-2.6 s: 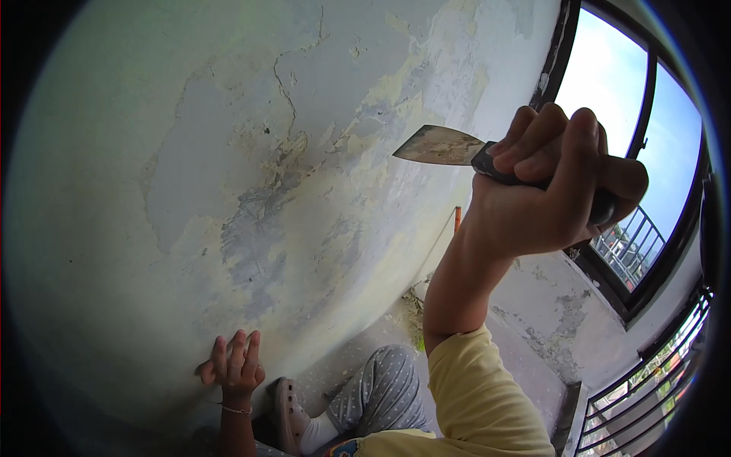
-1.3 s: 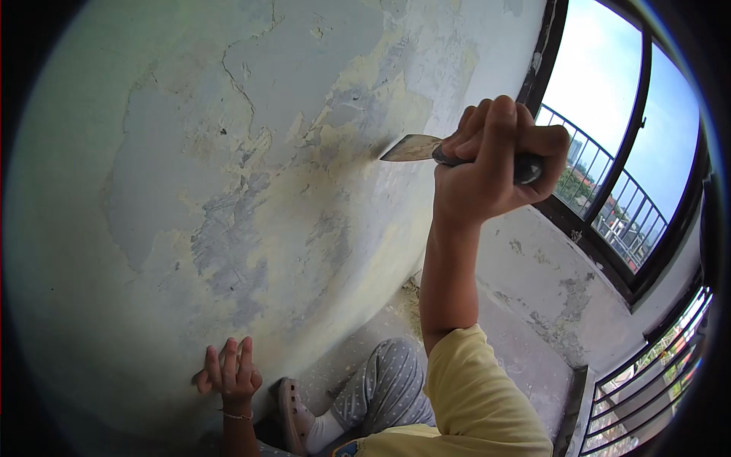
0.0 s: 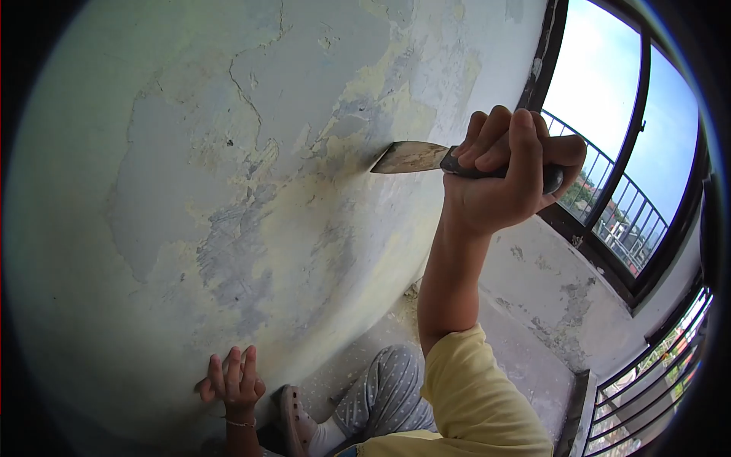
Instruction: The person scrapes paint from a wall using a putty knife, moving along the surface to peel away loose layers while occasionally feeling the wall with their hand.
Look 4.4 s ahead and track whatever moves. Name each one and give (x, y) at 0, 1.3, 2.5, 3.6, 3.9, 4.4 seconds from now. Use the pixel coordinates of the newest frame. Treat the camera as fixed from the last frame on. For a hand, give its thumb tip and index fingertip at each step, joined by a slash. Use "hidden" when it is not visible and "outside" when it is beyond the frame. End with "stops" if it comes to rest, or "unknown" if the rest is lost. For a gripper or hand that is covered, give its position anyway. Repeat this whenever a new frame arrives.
putty knife with dark handle: (449, 159) (464, 133) (493, 138) (471, 298) (460, 299) (460, 295)
left hand: (241, 371)/(248, 350) (244, 371)/(249, 350) (254, 370)/(251, 346) (368, 232)/(407, 203) (363, 234)/(400, 205) (342, 271)/(378, 246)
right hand: (534, 122)/(535, 168) (538, 89)/(547, 118) (536, 106)/(540, 116) (505, 279)/(492, 282) (487, 271)/(478, 278) (480, 262)/(476, 270)

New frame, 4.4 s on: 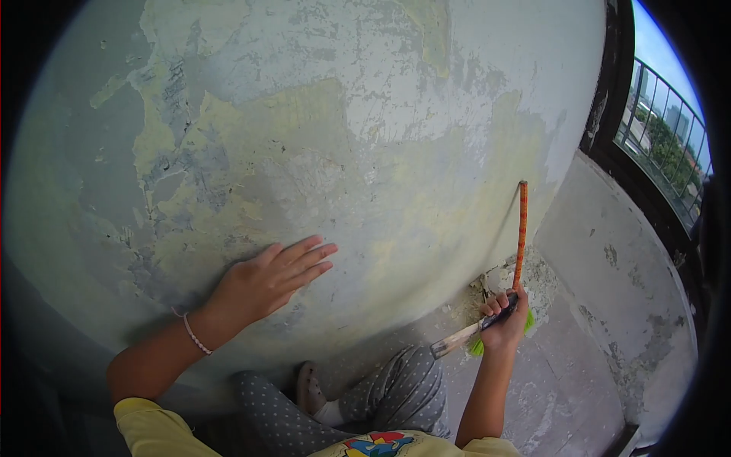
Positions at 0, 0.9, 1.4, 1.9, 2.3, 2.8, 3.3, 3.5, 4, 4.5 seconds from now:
putty knife with dark handle: (480, 326) (321, 282) (260, 318) (204, 389) (178, 376) (186, 346) (138, 346) (72, 342) (98, 266) (94, 264)
left hand: (287, 287)/(328, 265) (227, 221)/(251, 181) (126, 216)/(115, 171) (189, 298)/(181, 265) (142, 286)/(116, 253) (102, 257)/(64, 228) (213, 306)/(206, 277) (240, 308)/(229, 281) (292, 341)/(301, 325) (293, 341)/(304, 329)
right hand: (524, 285)/(513, 295) (290, 316)/(309, 335) (251, 354)/(274, 382) (201, 438)/(239, 454) outside/(227, 429) outside/(211, 367) (119, 373)/(168, 394) unknown

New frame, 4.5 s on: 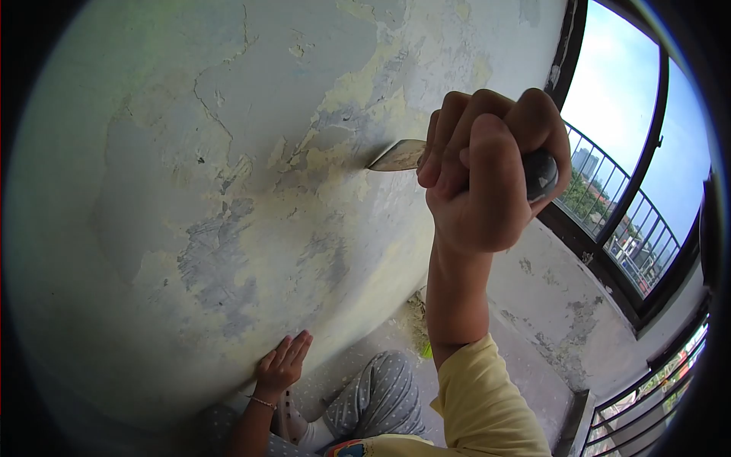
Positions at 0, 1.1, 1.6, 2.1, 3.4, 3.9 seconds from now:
putty knife with dark handle: (425, 157) (474, 200) (415, 165) (435, 185) (416, 210) (451, 235)
right hand: (499, 125)/(507, 168) (557, 199)/(549, 235) (499, 142)/(497, 178) (522, 161)/(530, 217) (468, 202)/(487, 242) (507, 229)/(513, 277)

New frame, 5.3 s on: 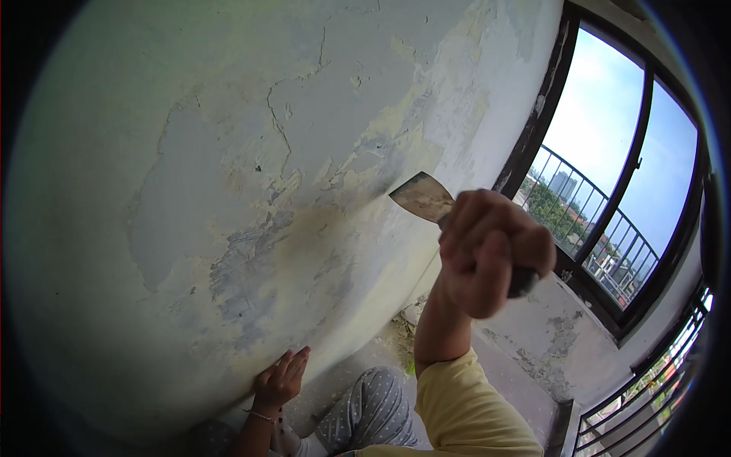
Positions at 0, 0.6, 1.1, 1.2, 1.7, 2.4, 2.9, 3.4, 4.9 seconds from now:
putty knife with dark handle: (450, 216) (488, 231) (458, 198) (467, 197) (486, 207) (444, 188) (452, 189) (459, 183) (466, 197)
right hand: (500, 226)/(505, 261) (523, 232)/(523, 265) (516, 190)/(520, 227) (530, 191)/(531, 228) (529, 192)/(528, 222) (518, 162)/(523, 201) (504, 157)/(515, 197) (525, 152)/(526, 189) (523, 169)/(527, 216)

